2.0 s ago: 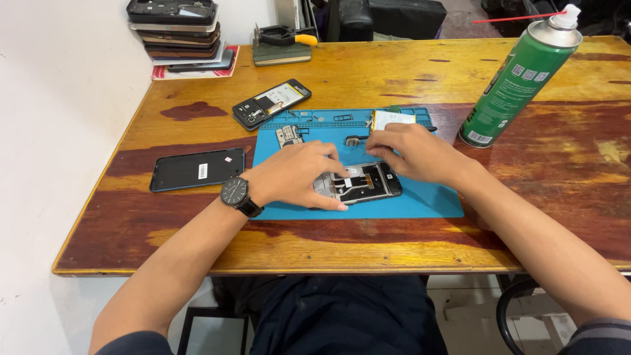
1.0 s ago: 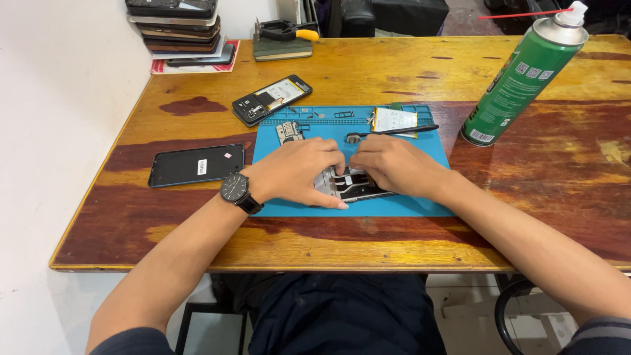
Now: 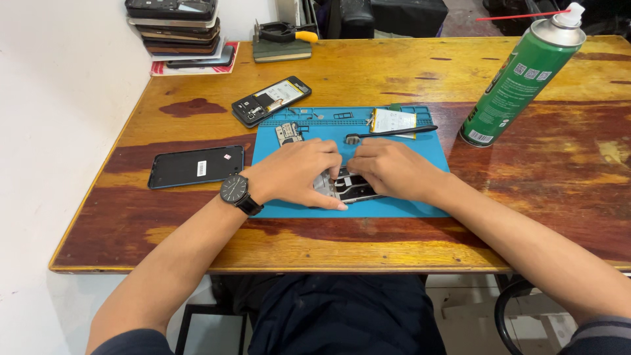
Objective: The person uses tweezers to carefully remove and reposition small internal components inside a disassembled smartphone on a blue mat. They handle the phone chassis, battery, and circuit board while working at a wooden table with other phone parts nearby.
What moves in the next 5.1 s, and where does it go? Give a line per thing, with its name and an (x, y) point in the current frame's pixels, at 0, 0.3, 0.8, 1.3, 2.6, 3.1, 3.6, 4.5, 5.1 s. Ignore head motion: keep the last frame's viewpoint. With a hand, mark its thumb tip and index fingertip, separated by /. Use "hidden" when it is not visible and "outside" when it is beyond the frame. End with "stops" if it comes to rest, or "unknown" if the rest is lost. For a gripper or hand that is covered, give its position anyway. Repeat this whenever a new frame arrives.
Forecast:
left hand: (341, 211)/(326, 179) (340, 210)/(327, 177) (341, 211)/(328, 176) (340, 211)/(328, 176) (343, 210)/(342, 172) (342, 210)/(340, 175) (342, 211)/(337, 174) stops
right hand: (359, 176)/(350, 169) (358, 175)/(349, 169) (358, 176)/(349, 170) (362, 179)/(346, 170) (377, 170)/(359, 159) (370, 170)/(361, 166) (364, 184)/(360, 180) (365, 188)/(358, 186) (363, 190)/(357, 185)

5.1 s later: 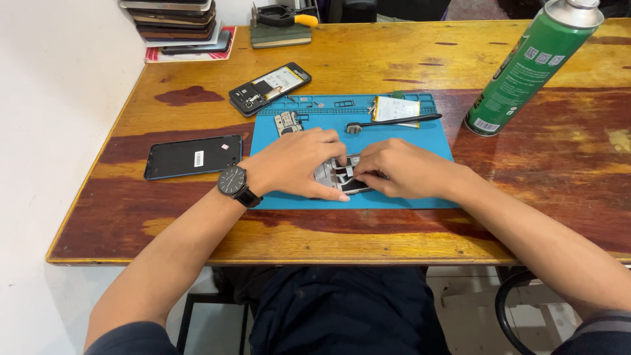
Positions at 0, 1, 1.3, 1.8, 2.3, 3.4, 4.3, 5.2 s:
right hand: (365, 182)/(359, 177) (362, 167)/(358, 160) (365, 176)/(357, 172) (370, 176)/(361, 173) (372, 180)/(361, 173) (364, 181)/(357, 175) (366, 166)/(367, 162) (365, 166)/(367, 163)

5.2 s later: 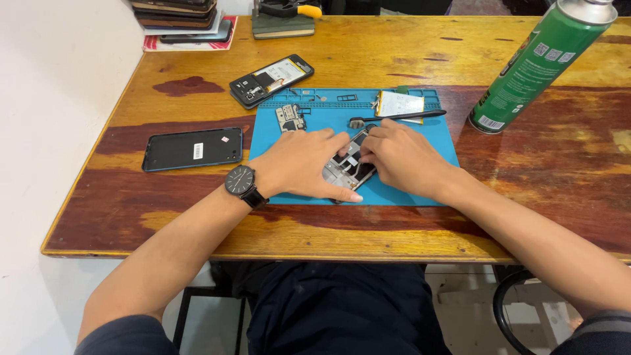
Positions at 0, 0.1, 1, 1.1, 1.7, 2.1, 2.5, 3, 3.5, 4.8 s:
right hand: (368, 162)/(370, 160) (368, 160)/(370, 157) (377, 162)/(369, 161) (375, 164)/(368, 164) (371, 166)/(365, 167) (371, 166)/(364, 167) (372, 170)/(366, 170) (377, 157)/(370, 153) (382, 151)/(380, 148) (375, 158)/(372, 155)

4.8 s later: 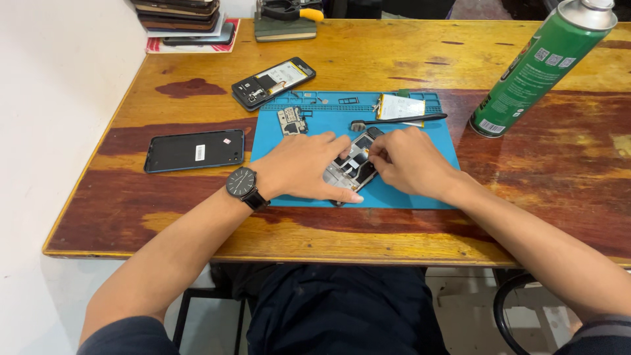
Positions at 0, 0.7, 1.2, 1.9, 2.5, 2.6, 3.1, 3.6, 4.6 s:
right hand: (377, 160)/(374, 157) (395, 160)/(370, 153) (388, 162)/(364, 154) (383, 167)/(365, 159) (390, 162)/(374, 157) (387, 165)/(372, 159) (389, 160)/(370, 156) stops

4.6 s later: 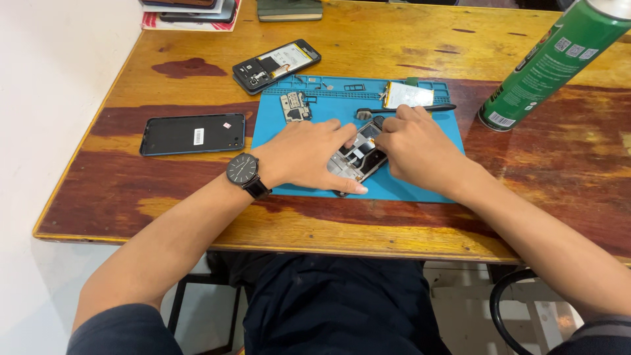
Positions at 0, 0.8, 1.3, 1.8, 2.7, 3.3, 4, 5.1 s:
right hand: (395, 153)/(387, 150) (393, 159)/(388, 149) (391, 158)/(385, 150) (380, 155)/(372, 154) (377, 158)/(369, 158) (375, 159)/(369, 153) (376, 159)/(370, 153) (373, 165)/(370, 159)

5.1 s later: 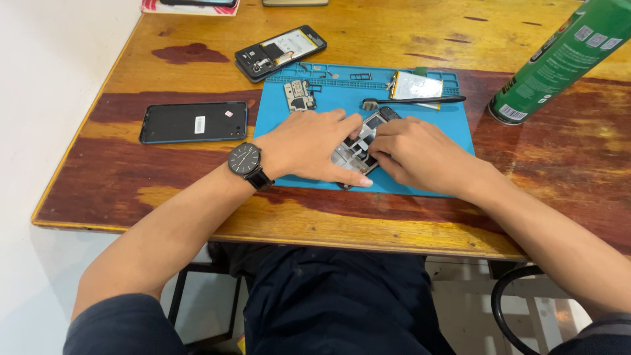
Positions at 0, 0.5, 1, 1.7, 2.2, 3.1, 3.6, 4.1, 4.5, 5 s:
opened smartphone chassis with silver frame: (359, 148) (359, 148) (360, 148) (375, 144) (365, 138) (365, 134) stops
left hand: (364, 187)/(350, 136) (364, 187)/(351, 135) (364, 188)/(351, 135) (364, 187)/(363, 157) (354, 166)/(349, 104) (349, 167)/(372, 101) stops
right hand: (380, 158)/(376, 152) (377, 158)/(380, 157) (383, 158)/(389, 158) (406, 112)/(403, 104) (408, 124)/(398, 114) (388, 147)/(381, 141) (403, 150)/(385, 142) (395, 156)/(377, 143) (392, 158)/(374, 146) (394, 151)/(379, 145)

